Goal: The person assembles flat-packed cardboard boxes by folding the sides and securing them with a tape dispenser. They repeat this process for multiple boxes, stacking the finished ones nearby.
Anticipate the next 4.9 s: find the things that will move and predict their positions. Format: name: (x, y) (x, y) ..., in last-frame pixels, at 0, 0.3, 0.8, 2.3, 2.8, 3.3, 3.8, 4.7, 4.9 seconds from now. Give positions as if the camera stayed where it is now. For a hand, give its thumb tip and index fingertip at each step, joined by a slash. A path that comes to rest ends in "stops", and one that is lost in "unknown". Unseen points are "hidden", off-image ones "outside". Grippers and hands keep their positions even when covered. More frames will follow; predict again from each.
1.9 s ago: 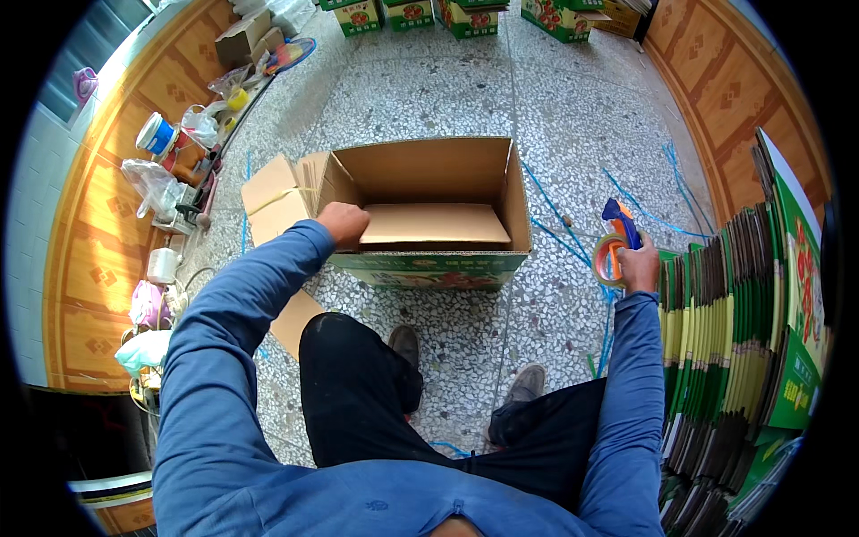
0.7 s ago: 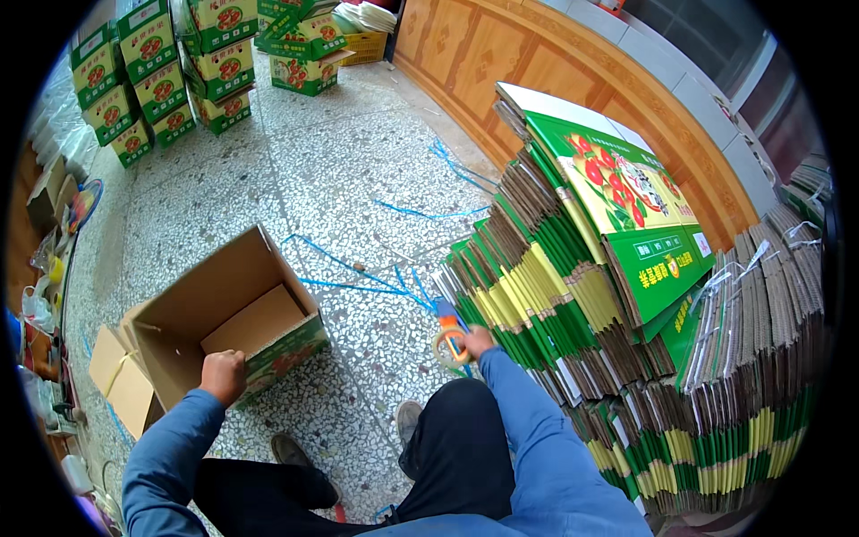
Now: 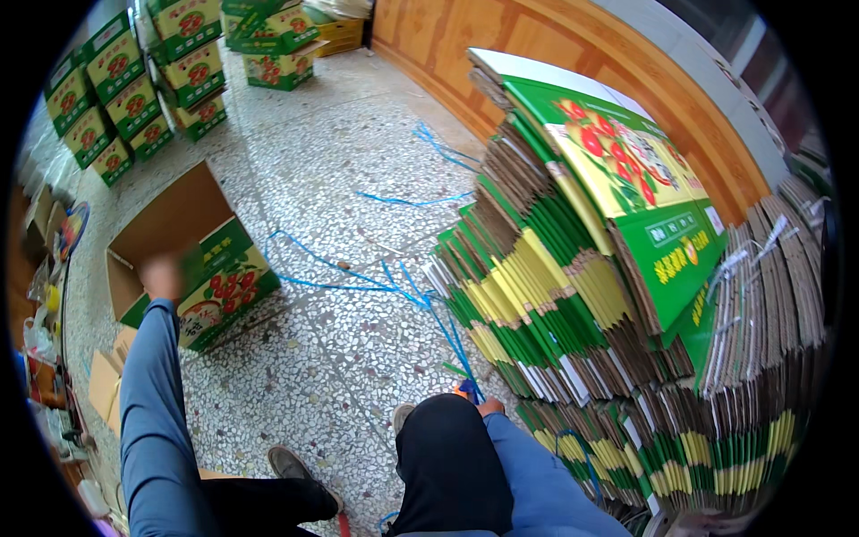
green printed cardboard box: (192, 258) (173, 280) stops
blue and orange tape dispenser: (467, 392) (505, 426) hidden hidden hidden hidden hidden hidden hidden
green printed cardboard box: (617, 175) (617, 175) (617, 175) (638, 168) (633, 168) (481, 289) (223, 319) (324, 354) (339, 332)
left hand: (178, 270)/(172, 264) (243, 287)/(237, 280) (470, 302)/(467, 304) (621, 197)/(603, 203) (594, 222)/(582, 242) (174, 299)/(199, 277) unknown
right hand: (472, 405)/(485, 401) (591, 384)/(607, 379) (632, 270)/(646, 264) (608, 323)/(628, 295) (631, 356)/(664, 326) (623, 421)/(615, 388) (462, 350)/(456, 329) (318, 353)/(315, 338) (356, 333)/(346, 319)

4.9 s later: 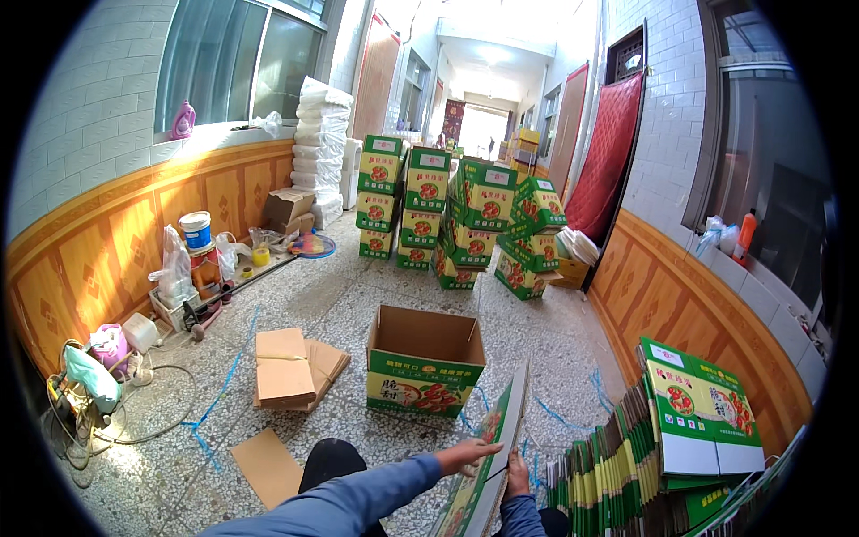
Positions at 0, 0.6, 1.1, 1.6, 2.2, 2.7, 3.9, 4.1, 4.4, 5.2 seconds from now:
green printed cardboard box: (489, 456) (494, 447) (500, 450) (469, 442) (466, 441) (477, 443) (465, 450) stops
left hand: (503, 446)/(491, 449) (512, 418)/(506, 421) (425, 470)/(431, 464) (457, 522)/(448, 505) (460, 471)/(446, 471) (521, 382)/(516, 369) (471, 451)/(465, 428) (466, 454)/(462, 432) (466, 451)/(466, 432) (451, 448)/(459, 431)
right hand: (503, 459)/(502, 449) (503, 467)/(512, 466) (559, 436)/(564, 439) (530, 425)/(536, 427) (537, 427)/(538, 426) (532, 429)/(534, 428) (494, 438)/(505, 427) (492, 440)/(504, 430) (493, 441)/(502, 430) outside

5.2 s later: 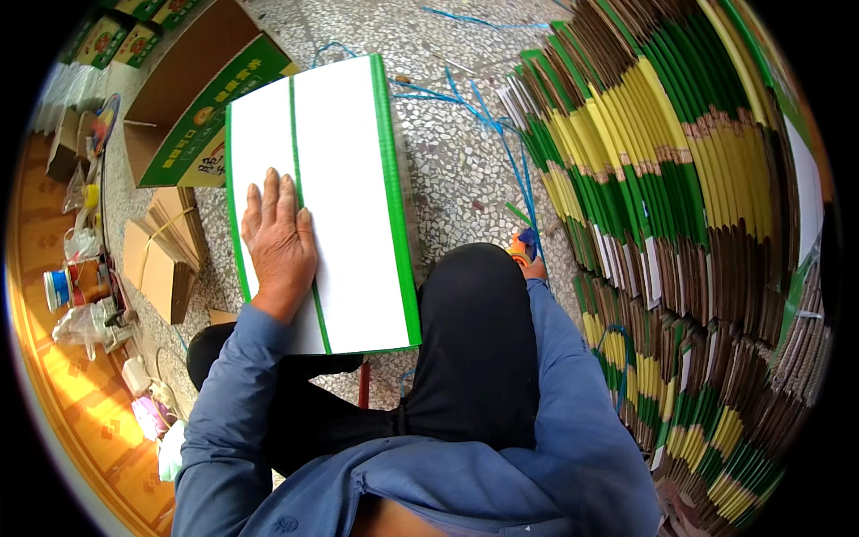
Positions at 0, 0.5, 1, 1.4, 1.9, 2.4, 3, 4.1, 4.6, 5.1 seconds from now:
blue and orange tape dispenser: (523, 246) (518, 210) (277, 178) (292, 173) (288, 172) (266, 200) (267, 194) (438, 175) (433, 296) (306, 112)
green printed cardboard box: (319, 212) (305, 223) (292, 233) (283, 244) (283, 244) (283, 244) (324, 206) (310, 220) (319, 208) (296, 204)
left hand: (299, 214)/(287, 178) (314, 213)/(293, 180) (318, 211)/(285, 196) (228, 176)/(270, 181) (244, 168)/(260, 179) (238, 204)/(244, 207) (263, 158)/(264, 163) (297, 110)/(279, 91) (274, 118)/(252, 123) (211, 228)/(228, 244)
right hand: (510, 265)/(535, 257) (525, 211)/(539, 189) (309, 177)/(272, 138) (327, 177)/(274, 139) (336, 169)/(268, 138) (296, 197)/(249, 173) (304, 198)/(255, 179) (465, 188)/(466, 164) (427, 331)/(445, 285) (332, 113)/(316, 75)

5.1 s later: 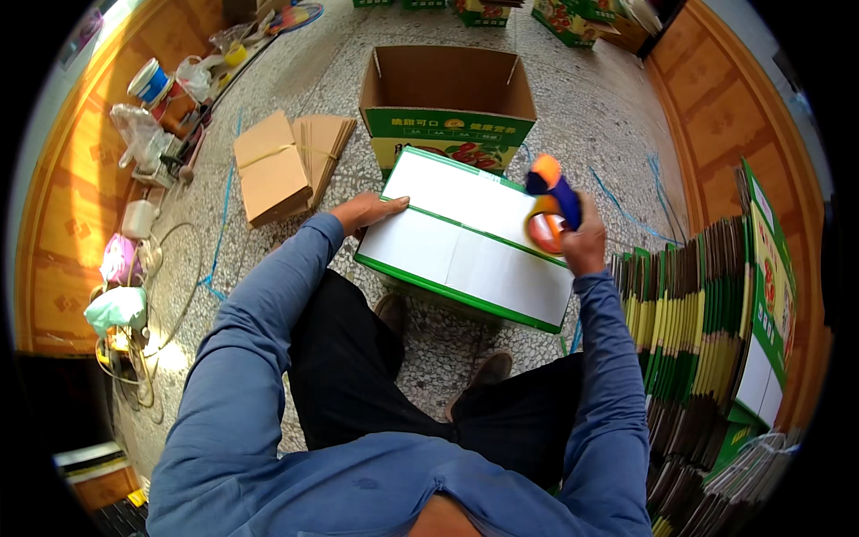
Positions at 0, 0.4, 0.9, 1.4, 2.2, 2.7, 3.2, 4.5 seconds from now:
blue and orange tape dispenser: (550, 205) (494, 219) (494, 217) (475, 222) (482, 227) (525, 238) (631, 289) (539, 344)
left hand: (409, 202)/(386, 219) (398, 163)/(393, 182) (470, 188)/(476, 207) (337, 175)/(338, 187) (368, 177)/(373, 189) (391, 172)/(377, 197) (388, 173)/(374, 198) (403, 168)/(419, 183)
right hand: (563, 219)/(573, 194) (499, 235)/(520, 195) (512, 234)/(519, 190) (498, 234)/(482, 200) (502, 241)/(485, 211) (532, 259)/(527, 229) (652, 297)/(634, 282) (546, 282)/(550, 273)

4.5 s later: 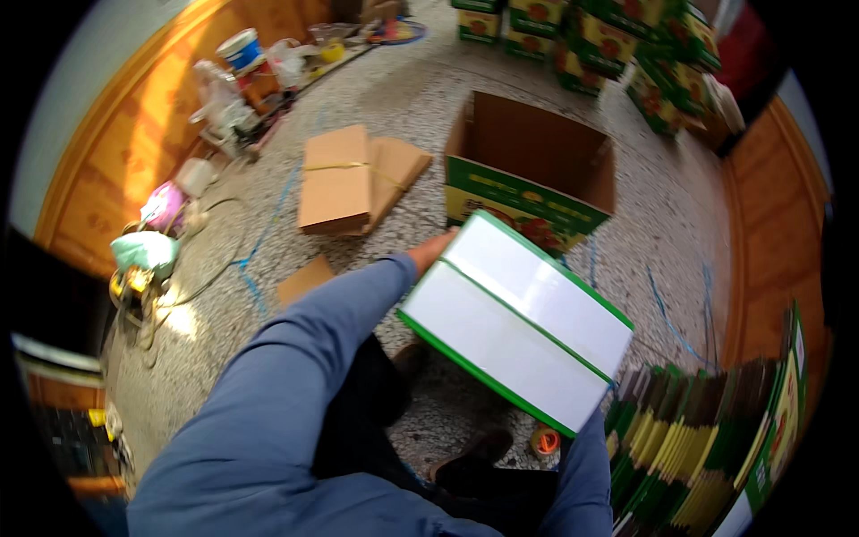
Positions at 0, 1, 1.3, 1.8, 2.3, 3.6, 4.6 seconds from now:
green printed cardboard box: (519, 320) (533, 285) (543, 297) (535, 287) (529, 287) (504, 279) (525, 285)
brown cardboard insert sheet: (305, 282) (305, 282) (329, 315) (325, 318) (310, 326) (499, 276) (500, 309)
left hand: (468, 228)/(479, 246) (353, 237)/(362, 245) (327, 358)/(306, 366) (326, 359)/(321, 369) (318, 364)/(313, 367) (475, 207)/(488, 194) (418, 231)/(409, 221)
right hand: (571, 374)/(578, 366) (589, 353)/(599, 343) (600, 370)/(606, 359) (594, 369)/(601, 356) (586, 372)/(594, 355) (570, 359)/(581, 350) (610, 381)/(613, 373)

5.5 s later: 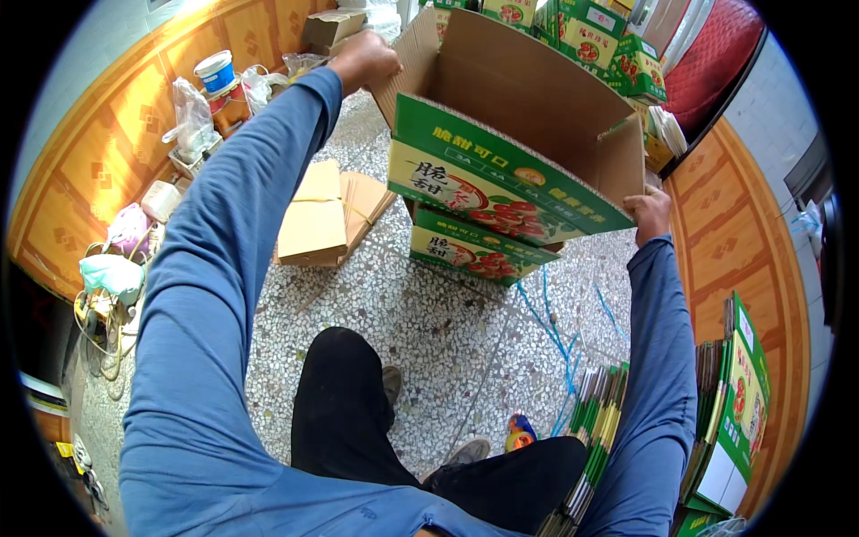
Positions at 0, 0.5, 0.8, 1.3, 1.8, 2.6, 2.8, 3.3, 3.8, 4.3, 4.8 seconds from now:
green printed cardboard box: (510, 134) (506, 148) (487, 156) (509, 176) (520, 176) stops
green printed cardboard box: (738, 405) (738, 405) (738, 405) (738, 405) (738, 405) (738, 423) (730, 434) (677, 449) (620, 423) (519, 370) (534, 373)
left hand: (393, 74)/(389, 68) (406, 85)/(403, 78) (407, 103)/(404, 96) (452, 108)/(445, 106) (389, 103)/(399, 110) (523, 287)/(518, 300) (586, 339)/(578, 349) (660, 383)/(662, 375) (500, 436)/(507, 443) (551, 355)/(537, 351) (547, 335)/(539, 324)
right hand: (627, 197)/(626, 189) (601, 200)/(604, 203) (591, 205)/(593, 207) (616, 235)/(614, 240) (626, 272)/(629, 269) (678, 477)/(705, 467) (664, 490)/(695, 477) outside (620, 523)/(638, 502) (525, 379)/(533, 375) (551, 399)/(551, 396)

